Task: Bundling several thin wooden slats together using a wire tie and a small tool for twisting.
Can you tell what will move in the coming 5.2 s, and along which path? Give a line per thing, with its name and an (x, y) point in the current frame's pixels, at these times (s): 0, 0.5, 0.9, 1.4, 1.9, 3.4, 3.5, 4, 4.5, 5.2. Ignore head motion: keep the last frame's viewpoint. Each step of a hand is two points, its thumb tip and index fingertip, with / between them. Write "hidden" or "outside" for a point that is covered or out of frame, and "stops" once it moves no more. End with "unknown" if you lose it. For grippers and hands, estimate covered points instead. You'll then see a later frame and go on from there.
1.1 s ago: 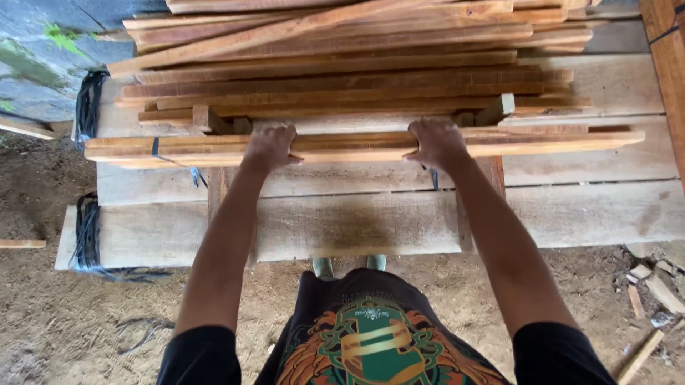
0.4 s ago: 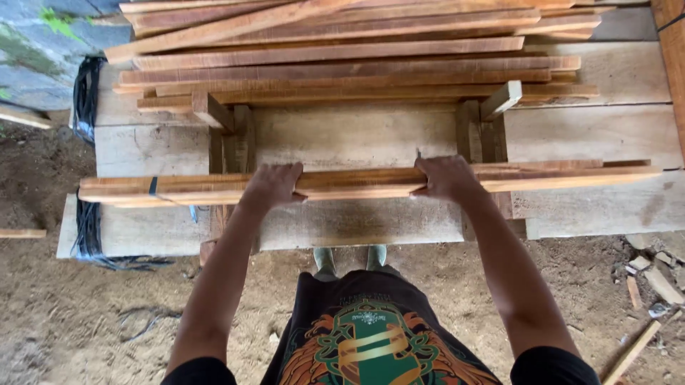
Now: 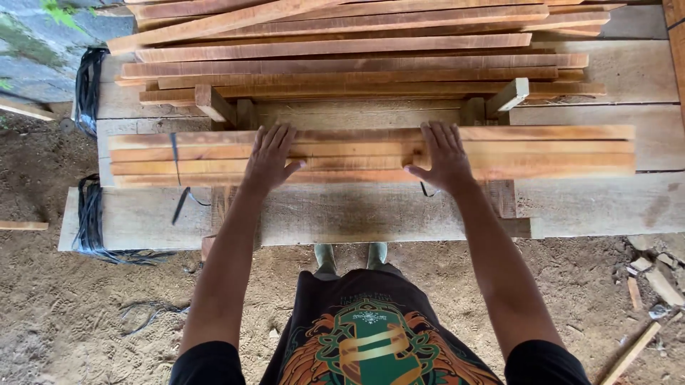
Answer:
tied bundle of wooden slats: (369, 155) (371, 147) (370, 146) (373, 143) (369, 168) (376, 135) (376, 147) (374, 140) (372, 176) (372, 148)
left hand: (304, 166)/(295, 130) (304, 160)/(293, 131) (299, 159)/(293, 129) (288, 167)/(302, 134) (283, 196)/(302, 158) (304, 160)/(295, 132) (320, 159)/(314, 128) (338, 156)/(336, 132) (337, 188)/(335, 164) (339, 162)/(327, 130)
right hand: (407, 168)/(422, 126) (403, 158)/(418, 128) (406, 158)/(418, 128) (420, 154)/(409, 128) (428, 184)/(409, 150) (415, 155)/(425, 130) (401, 158)/(409, 129) (383, 154)/(388, 133) (382, 189)/(387, 168) (376, 152)/(388, 123)

